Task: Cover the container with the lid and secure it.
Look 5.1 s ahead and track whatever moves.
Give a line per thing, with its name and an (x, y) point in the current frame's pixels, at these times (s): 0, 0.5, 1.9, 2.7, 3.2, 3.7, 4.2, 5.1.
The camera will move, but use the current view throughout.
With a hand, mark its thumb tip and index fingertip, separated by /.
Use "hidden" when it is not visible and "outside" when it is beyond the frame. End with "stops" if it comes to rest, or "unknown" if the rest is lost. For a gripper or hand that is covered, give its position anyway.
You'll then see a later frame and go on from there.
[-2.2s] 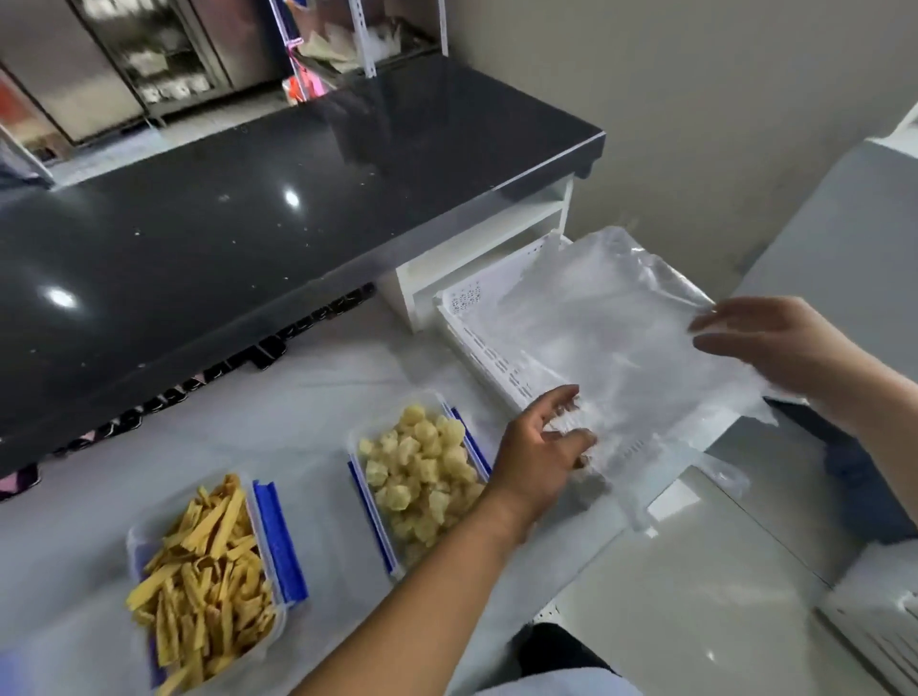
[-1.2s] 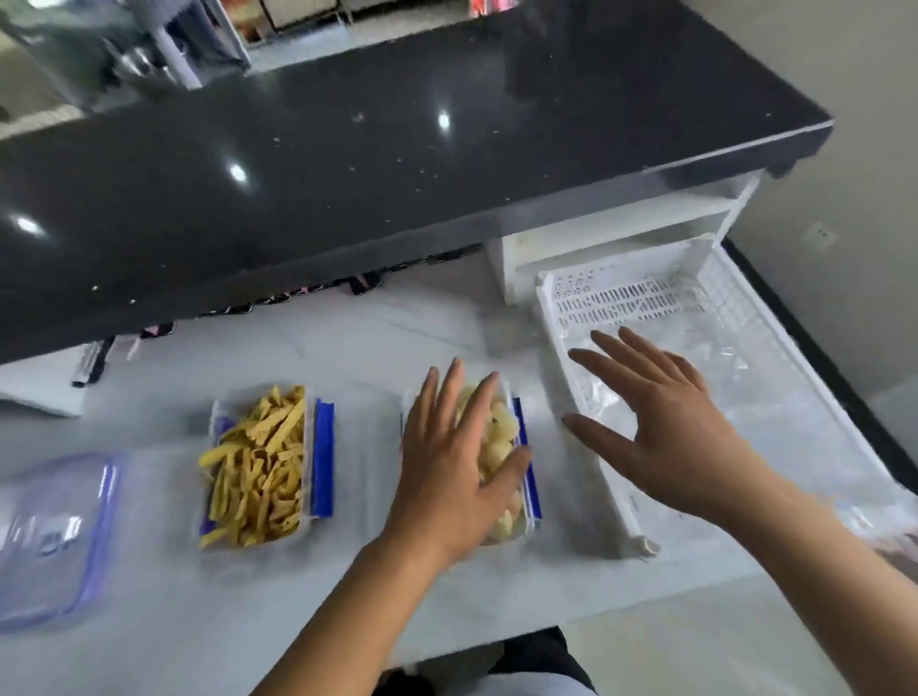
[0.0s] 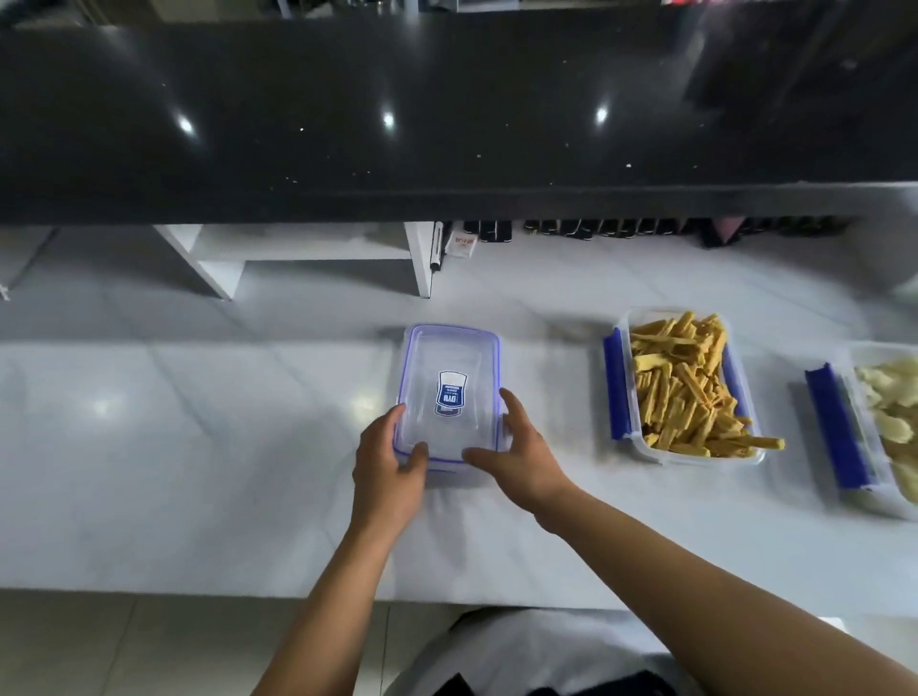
clear lid with blue rim: (450, 393) (609, 337) outside outside outside outside outside outside
container of pale round food: (878, 428) (878, 428) (895, 430) (905, 457) (912, 457) (917, 454) (913, 449) outside
left hand: (423, 445)/(407, 406) (553, 391)/(569, 357) (861, 481)/(861, 467) (893, 540)/(894, 518) (888, 514)/(891, 485) (892, 513)/(895, 481) (883, 514)/(880, 482) (890, 516)/(870, 460)
right hand: (462, 456)/(489, 388) (628, 402)/(656, 340) outside outside outside outside outside (909, 522)/outside

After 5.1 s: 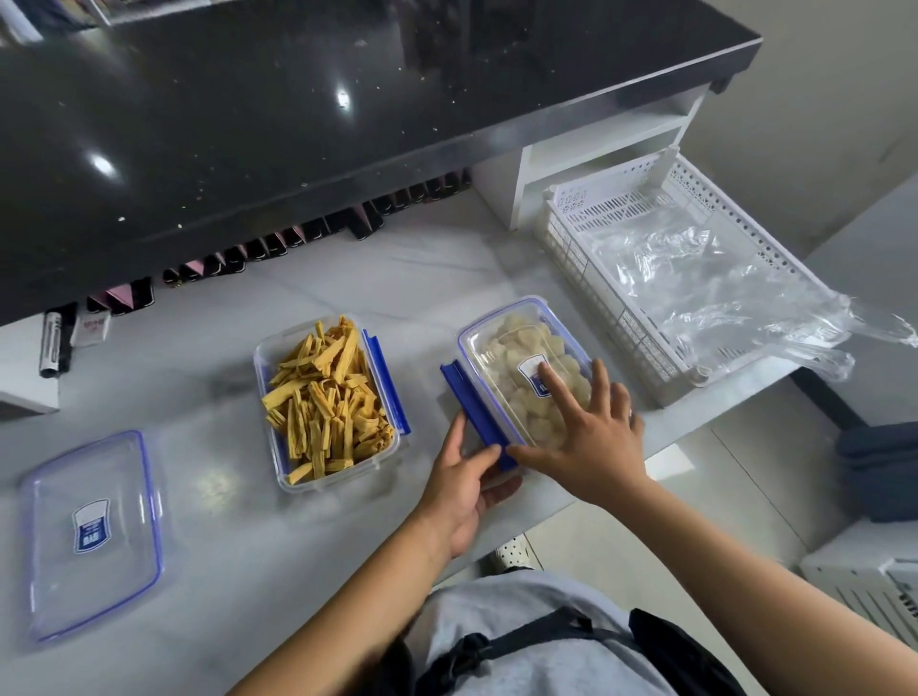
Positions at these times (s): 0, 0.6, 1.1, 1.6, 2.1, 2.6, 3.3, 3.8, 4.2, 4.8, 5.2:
clear lid with blue rim: (531, 376) (526, 379) (523, 404) (517, 412) (526, 341) (536, 326) (488, 343) stops
clear lid with blue rim: (93, 531) (93, 531) (93, 531) (93, 531) (93, 531) (93, 531) (93, 531) (78, 527) (38, 535) (401, 527) (348, 465)
container of pale round food: (522, 385) (522, 389) (522, 413) (515, 419) (524, 350) (538, 334) (487, 355) stops
container of yellow food strips: (328, 403) (328, 403) (328, 403) (328, 403) (328, 403) (328, 403) (328, 403) (328, 403) (328, 403) (328, 403) (305, 406)
left hand: (501, 446)/(485, 401) (520, 415)/(462, 365) (500, 450)/(455, 392) (492, 456)/(445, 397) (512, 374)/(459, 329) (493, 420)/(453, 357) (144, 646)/(18, 607) (96, 620)/(20, 549) outside (239, 466)/(238, 416) (270, 453)/(269, 409)
right hand: (506, 449)/(544, 363) (535, 430)/(541, 371) (563, 411)/(570, 376) (559, 408)/(560, 378) (562, 338)/(550, 307) (487, 360)/(481, 321) (167, 600)/(122, 540) (53, 592)/(86, 496) outside/(93, 502) (312, 577)/(428, 471) (274, 521)/(365, 424)

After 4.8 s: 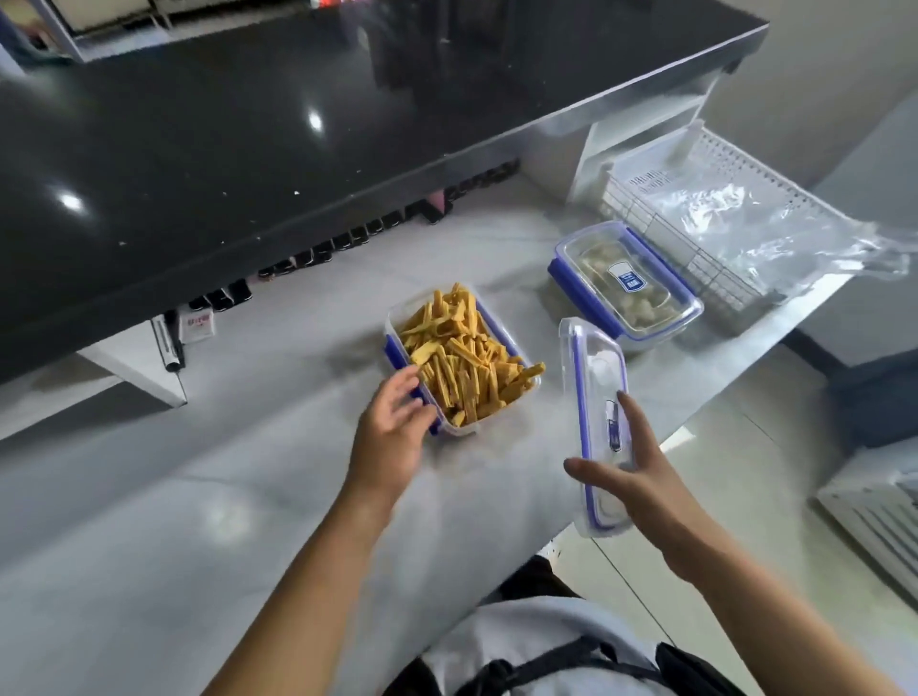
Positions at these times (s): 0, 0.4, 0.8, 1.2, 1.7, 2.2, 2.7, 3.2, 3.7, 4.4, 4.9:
clear lid with blue rim: (602, 426) (517, 397) (475, 374) (475, 374) (505, 401) (516, 375) (577, 419) (558, 406) (506, 385) (469, 353) (456, 360)
container of yellow food strips: (459, 359) (445, 362) (452, 366) stops
left hand: (433, 402)/(422, 360) (424, 405)/(408, 370) (433, 421)/(407, 386) (434, 422)/(413, 389) (435, 420)/(416, 390) (442, 432)/(422, 397) (445, 432)/(431, 396) (444, 435)/(428, 400) (441, 429)/(417, 400) (427, 415)/(401, 381) (428, 409)/(403, 377)
right hand: (562, 463)/(610, 380) (485, 440)/(525, 360) (451, 430)/(484, 332) (454, 432)/(481, 331) (488, 470)/(508, 352) (495, 438)/(510, 337) (570, 497)/(563, 382) (547, 481)/(550, 371) (487, 448)/(500, 350) (445, 405)/(468, 326) (431, 416)/(455, 332)

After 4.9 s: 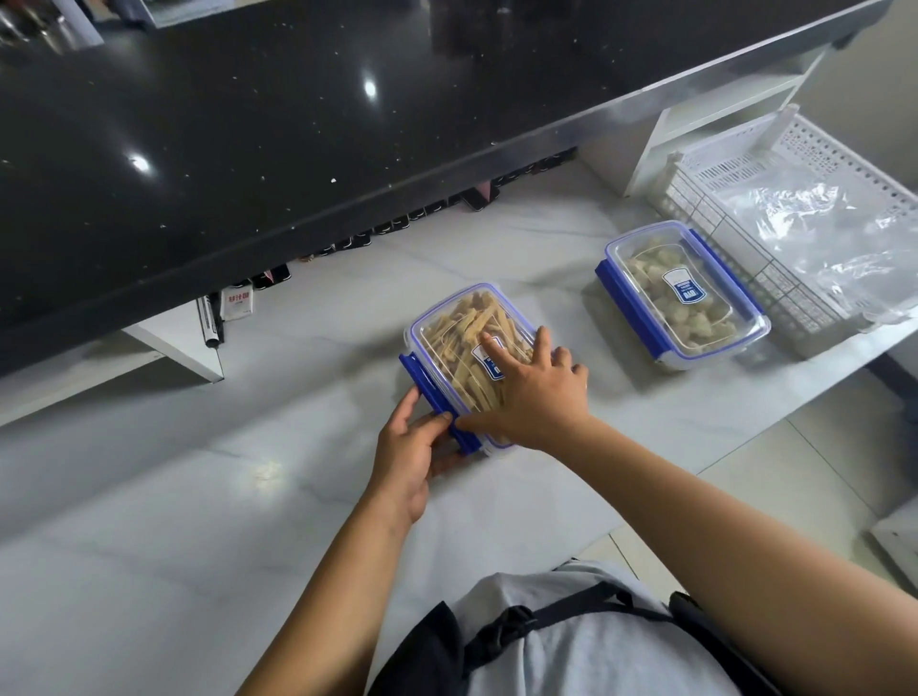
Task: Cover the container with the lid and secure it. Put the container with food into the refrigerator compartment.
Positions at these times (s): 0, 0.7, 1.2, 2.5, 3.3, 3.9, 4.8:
clear lid with blue rim: (485, 363) (481, 400) (487, 401) (495, 393) (537, 372) (654, 428) outside
container of yellow food strips: (476, 376) (478, 410) (487, 410) (493, 403) (538, 380) (649, 438) outside
left hand: (451, 414)/(429, 376) (451, 420)/(415, 379) (452, 422)/(417, 379) (463, 415)/(425, 373) (527, 440)/(497, 408) (579, 487)/(576, 426) outside
right hand: (454, 421)/(487, 334) (516, 412)/(499, 367) (533, 398)/(542, 368) (545, 381)/(545, 357) (597, 401)/(589, 359) (690, 532)/(737, 473) outside

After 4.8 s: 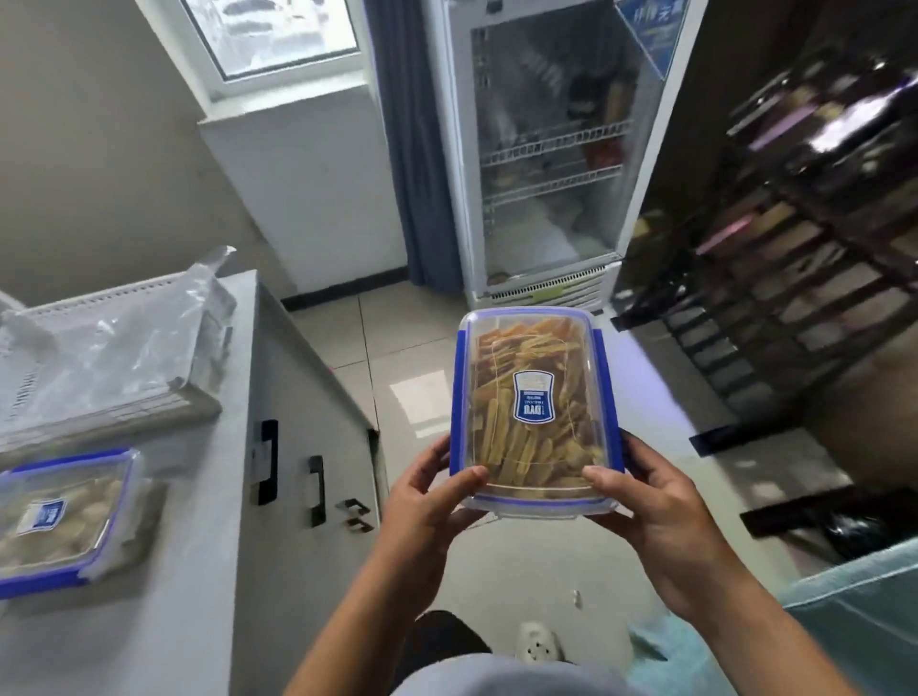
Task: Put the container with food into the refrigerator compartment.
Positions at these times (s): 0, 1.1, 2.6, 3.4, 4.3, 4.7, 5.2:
clear lid with blue rim: (534, 402) (564, 143) (665, 131) (892, 229) outside (893, 226) (781, 156)
container of yellow food strips: (534, 413) (561, 150) (657, 140) (878, 235) (911, 263) (882, 231) (776, 161)
glass refrigerator door: (559, 136) (559, 136) (601, 127) (728, 134) (769, 115) (775, 107) (775, 107)
left hand: (481, 474)/(469, 435) (494, 148)/(484, 147) (538, 109)/(527, 59) (854, 123)/(892, 42) outside (869, 127)/(910, 90) (731, 172)/(730, 151)
right hand: (591, 471)/(582, 428) (578, 165)/(583, 164) (660, 163)/(663, 155) (880, 261)/(898, 266) (900, 292)/(916, 291) (879, 256)/(912, 263) (791, 195)/(821, 183)

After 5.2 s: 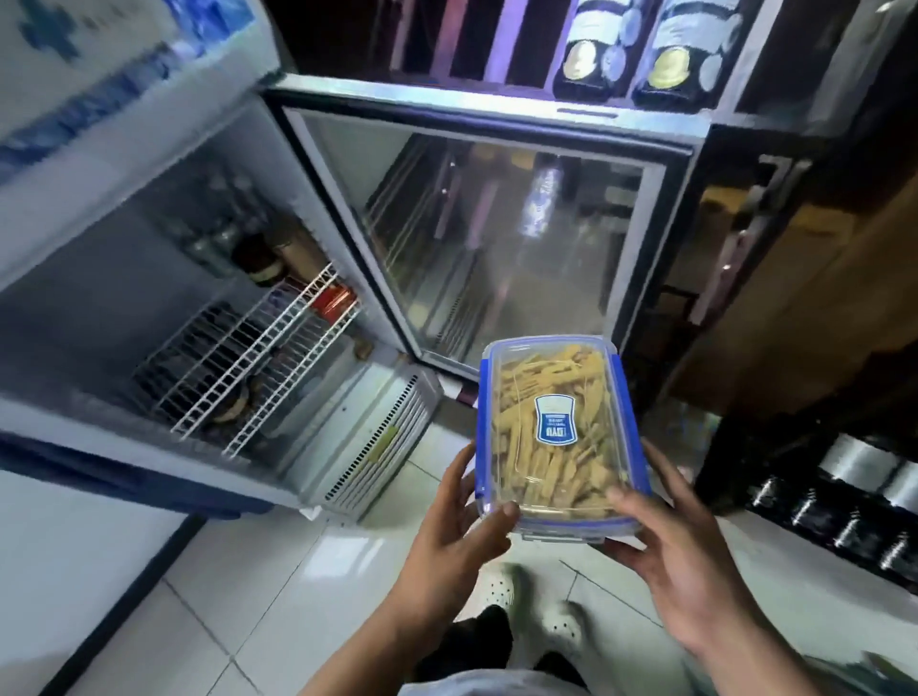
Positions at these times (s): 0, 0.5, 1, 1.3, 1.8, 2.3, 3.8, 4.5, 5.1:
clear lid with blue rim: (555, 425) (273, 370) (212, 294) (252, 264) (246, 277) (233, 276) (219, 287) (213, 281) (205, 277)
container of yellow food strips: (555, 436) (277, 379) (217, 301) (257, 270) (251, 280) (237, 279) (224, 291) (218, 285) (212, 281)
left hand: (517, 511)/(489, 441) (307, 441)/(283, 411) (263, 382)/(236, 360) (294, 349)/(279, 340) (272, 337)/(246, 328) (255, 319)/(236, 329) (232, 320)/(219, 329) (271, 359)/(232, 325) (341, 436)/(282, 436)
right hand: (612, 496)/(623, 431) (387, 410)/(395, 357) (312, 368)/(306, 313) (331, 326)/(306, 282) (320, 323)/(296, 282) (298, 314)/(286, 282) (289, 315)/(269, 291) (292, 317)/(264, 294) (330, 421)/(306, 396)

